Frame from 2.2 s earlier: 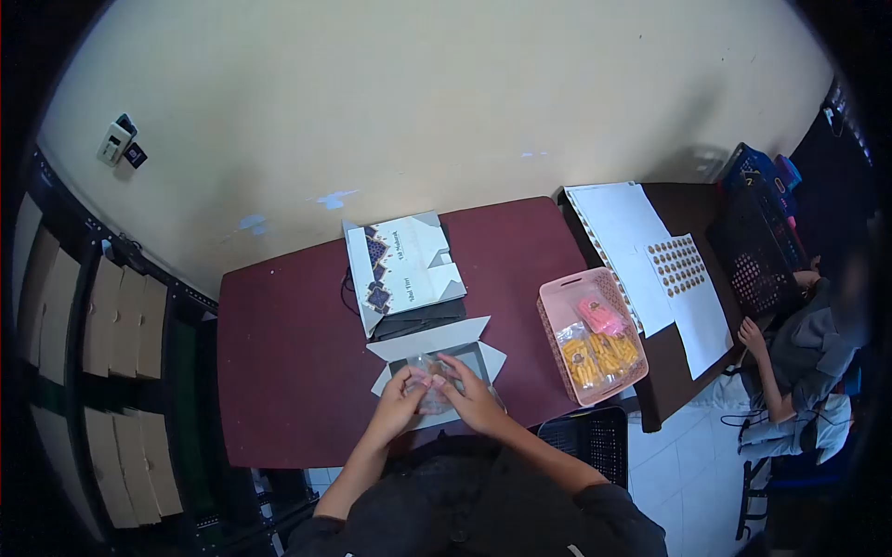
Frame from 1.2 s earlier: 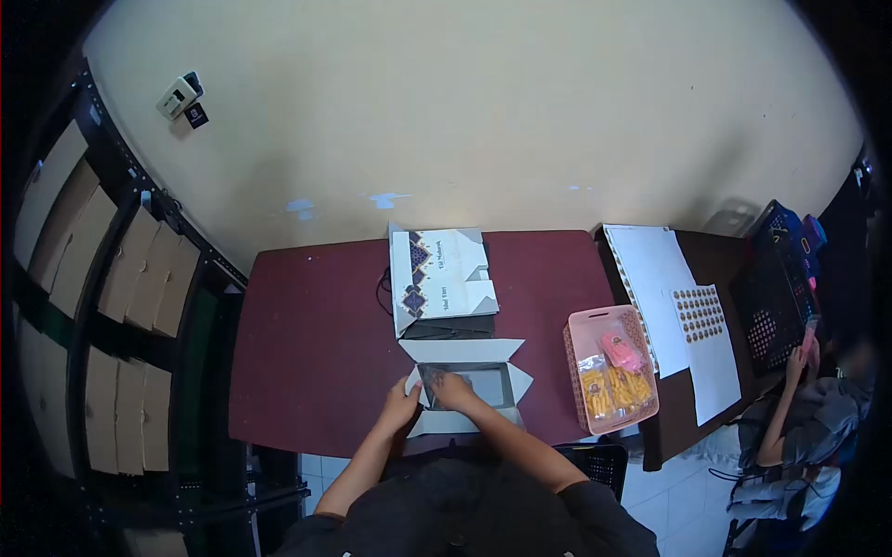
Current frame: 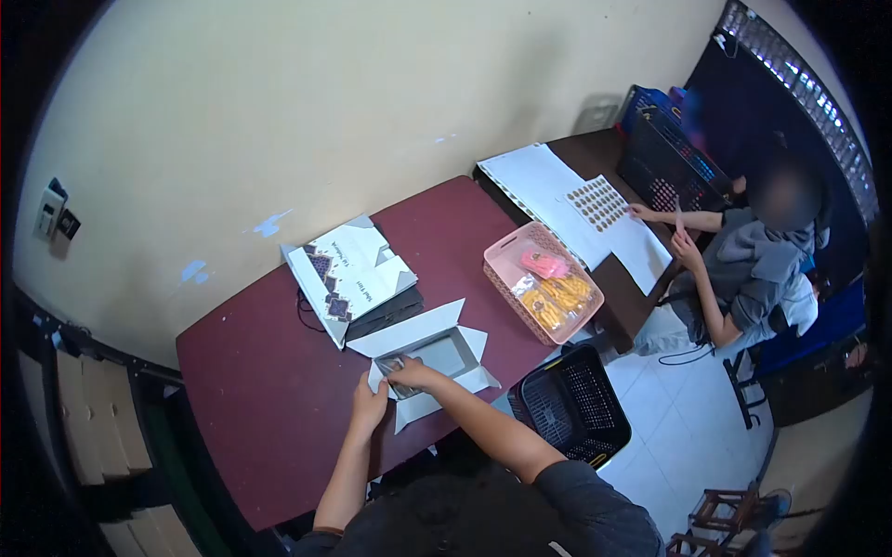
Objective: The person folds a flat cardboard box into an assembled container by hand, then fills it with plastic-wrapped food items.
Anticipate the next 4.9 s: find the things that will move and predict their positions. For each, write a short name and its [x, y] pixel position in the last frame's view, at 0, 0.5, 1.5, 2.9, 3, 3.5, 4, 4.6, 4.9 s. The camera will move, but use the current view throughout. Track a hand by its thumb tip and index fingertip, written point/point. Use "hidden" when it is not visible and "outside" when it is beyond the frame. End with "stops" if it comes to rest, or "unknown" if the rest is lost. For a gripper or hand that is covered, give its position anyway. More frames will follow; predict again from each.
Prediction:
clear bag of yellow snack sticks: [539, 306] [539, 306] [550, 306] [502, 301] [485, 306] [428, 351] [418, 341] [421, 339] [419, 347]
left hand: [384, 379]/[376, 372] [385, 379]/[340, 352] [550, 309]/[535, 304] [491, 311]/[486, 298] [477, 314]/[471, 301] [421, 356]/[410, 347] [426, 355]/[399, 333] [431, 354]/[402, 332] [426, 360]/[398, 339]
right hand: [385, 377]/[399, 357] [407, 367]/[409, 348] [565, 316]/[564, 306] [508, 303]/[493, 303] [495, 308]/[477, 306] [434, 348]/[419, 349] [422, 336]/[406, 331] [423, 333]/[412, 325] [420, 339]/[407, 335]

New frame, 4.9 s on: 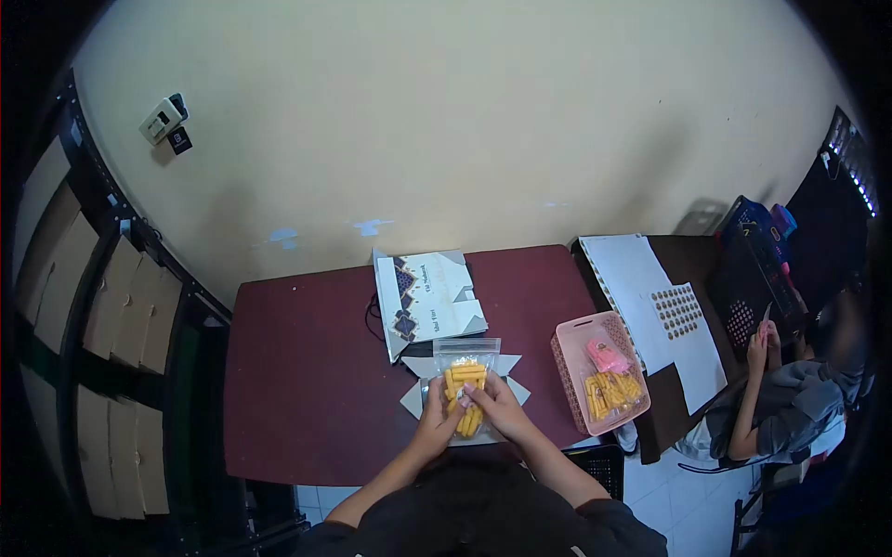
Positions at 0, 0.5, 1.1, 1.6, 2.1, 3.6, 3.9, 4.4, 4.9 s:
clear bag of yellow snack sticks: [467, 390] [467, 394] [473, 397] [475, 400] [464, 416] [466, 404] [471, 396] [480, 383] [485, 392]
left hand: [468, 403]/[451, 375] [456, 395]/[455, 381] [471, 408]/[459, 380] [475, 417]/[463, 387] [458, 396]/[455, 397] [451, 404]/[458, 397] [455, 399]/[459, 393] [477, 415]/[477, 408] [433, 399]/[440, 387]
right hand: [471, 383]/[460, 374] [481, 392]/[470, 380] [479, 388]/[467, 381] [480, 386]/[471, 377] [478, 397]/[471, 393] [481, 385]/[471, 391] [491, 374]/[478, 381] [479, 393]/[496, 358] [498, 384]/[493, 384]

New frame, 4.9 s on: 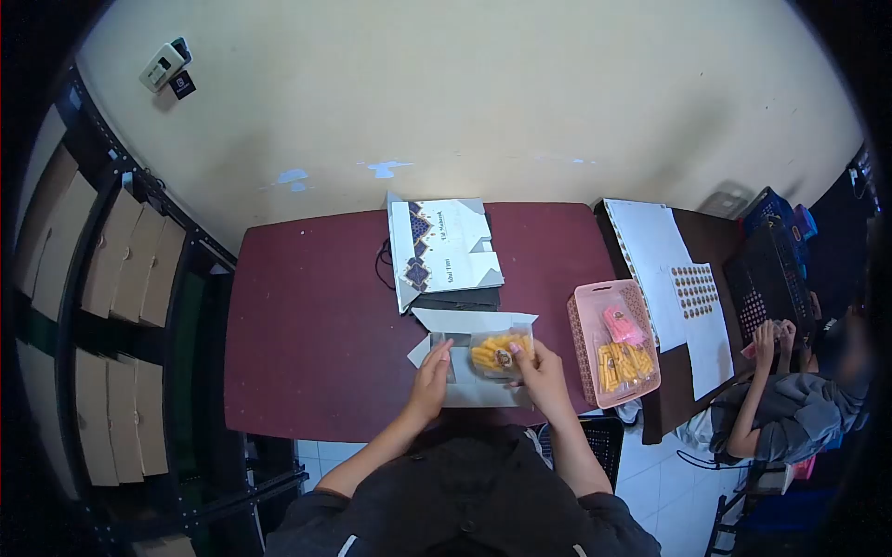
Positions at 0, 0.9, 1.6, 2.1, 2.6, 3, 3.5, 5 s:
clear bag of yellow snack sticks: [499, 354] [456, 355] [452, 357] [457, 356] [445, 355] stops
left hand: [443, 356]/[450, 343] [456, 358]/[446, 348] [461, 372]/[441, 352] [464, 374]/[443, 358] [447, 373]/[437, 358] [446, 370]/[435, 352] [446, 370]/[418, 329] [451, 369]/[421, 324]
right hand: [514, 346]/[509, 345] [455, 349]/[454, 340] [444, 355]/[452, 343] [458, 350]/[466, 342] [445, 359]/[442, 349] [446, 358]/[448, 353] [456, 362]/[447, 352] [451, 353]/[456, 344]

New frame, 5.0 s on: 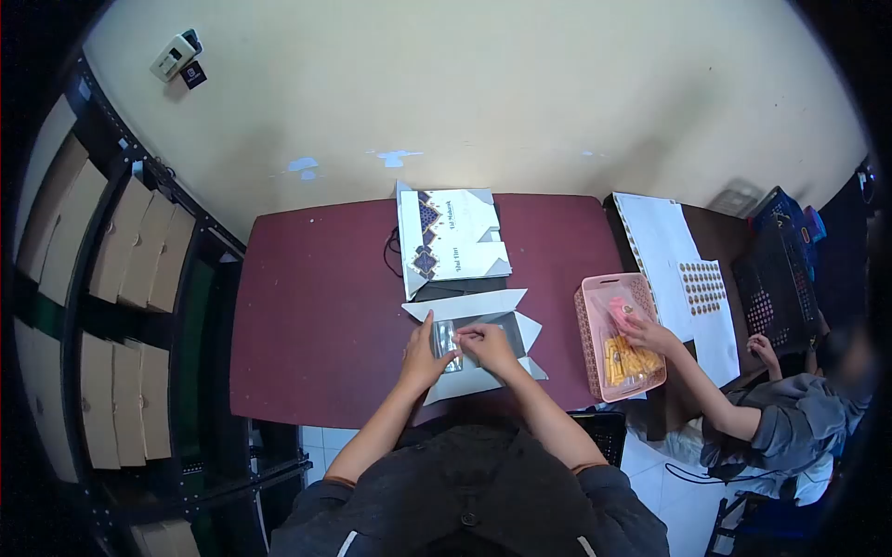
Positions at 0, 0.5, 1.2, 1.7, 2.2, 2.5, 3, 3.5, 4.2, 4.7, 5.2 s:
right hand: [456, 340]/[462, 332] [444, 340]/[451, 336] [463, 337]/[456, 332] [453, 347]/[462, 334] [446, 345]/[456, 346] [447, 343]/[455, 347] [448, 347]/[448, 341] [441, 358]/[449, 343] [441, 339]/[453, 336] [443, 339]/[451, 332] [458, 343]/[465, 330]

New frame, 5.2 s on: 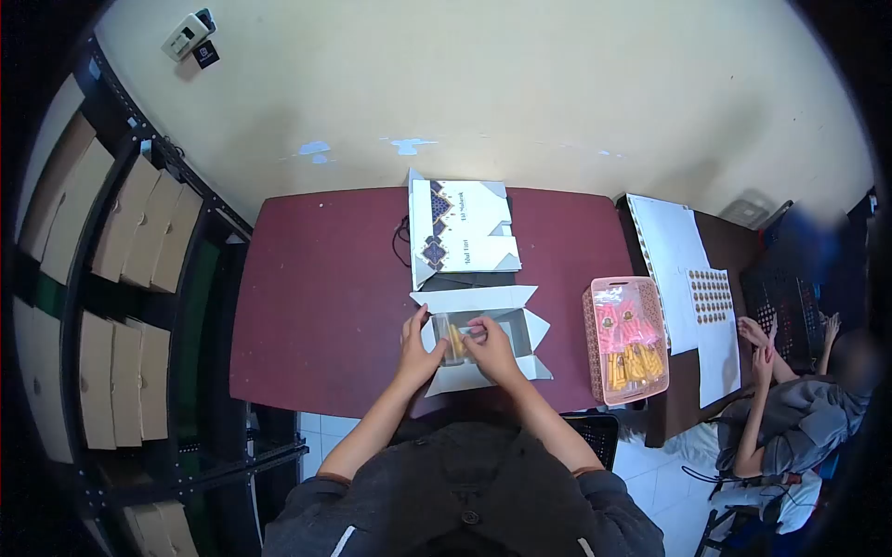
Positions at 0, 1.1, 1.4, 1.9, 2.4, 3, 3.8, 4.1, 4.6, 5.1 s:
clear bag of yellow snack sticks: [641, 361] [663, 356] [665, 359] [647, 364] [657, 363] [554, 341] [480, 331] [489, 324] [490, 333] [497, 338]
left hand: [444, 340]/[423, 306] [614, 363]/[624, 329] [653, 379]/[659, 361] [642, 364]/[642, 366] [648, 356]/[648, 356] [553, 348]/[548, 338] [488, 348]/[478, 320] [492, 346]/[481, 315] stops
right hand: [464, 338]/[472, 325] [644, 361]/[646, 353] [672, 380]/[672, 376] [661, 375]/[661, 372] [667, 382]/[668, 385] [566, 356]/[583, 321] [486, 342]/[497, 326] [494, 335]/[501, 330] [503, 331]/[524, 307] [503, 328]/[498, 323]

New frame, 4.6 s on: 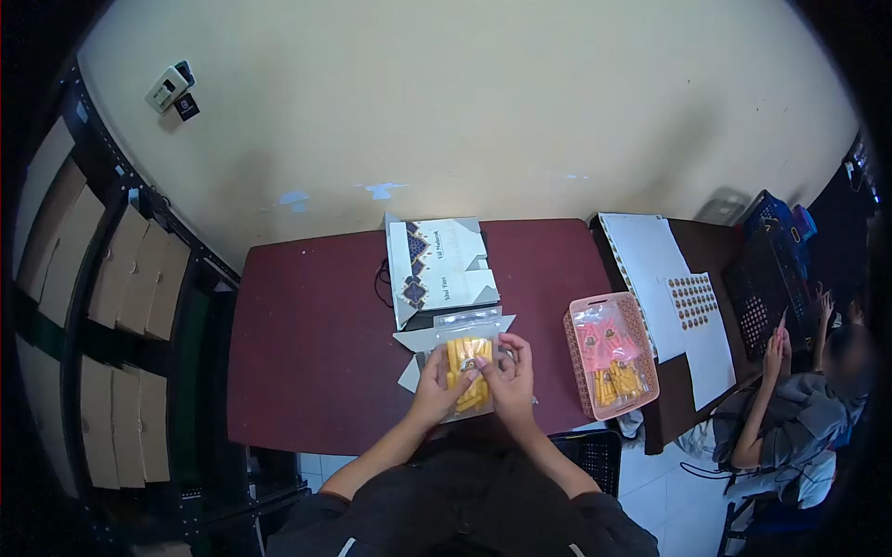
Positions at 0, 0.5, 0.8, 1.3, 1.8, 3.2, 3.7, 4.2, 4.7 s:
clear bag of yellow snack sticks: [468, 365] [475, 368] [475, 368] [472, 370] [472, 372] [465, 371] [472, 371] [479, 371] [487, 376]
left hand: [473, 373]/[460, 344] [470, 373]/[465, 346] [471, 373]/[466, 346] [465, 373]/[465, 351] [465, 375]/[462, 353] [461, 366]/[458, 352] [471, 378]/[463, 358] [483, 378]/[476, 354] [487, 392]/[477, 370]
right hand: [480, 362]/[499, 338] [480, 359]/[475, 354] [481, 360]/[478, 353] [490, 363]/[479, 357] [487, 366]/[476, 358] [473, 371]/[468, 358] [480, 372]/[476, 364] [487, 371]/[488, 362] [492, 373]/[496, 366]

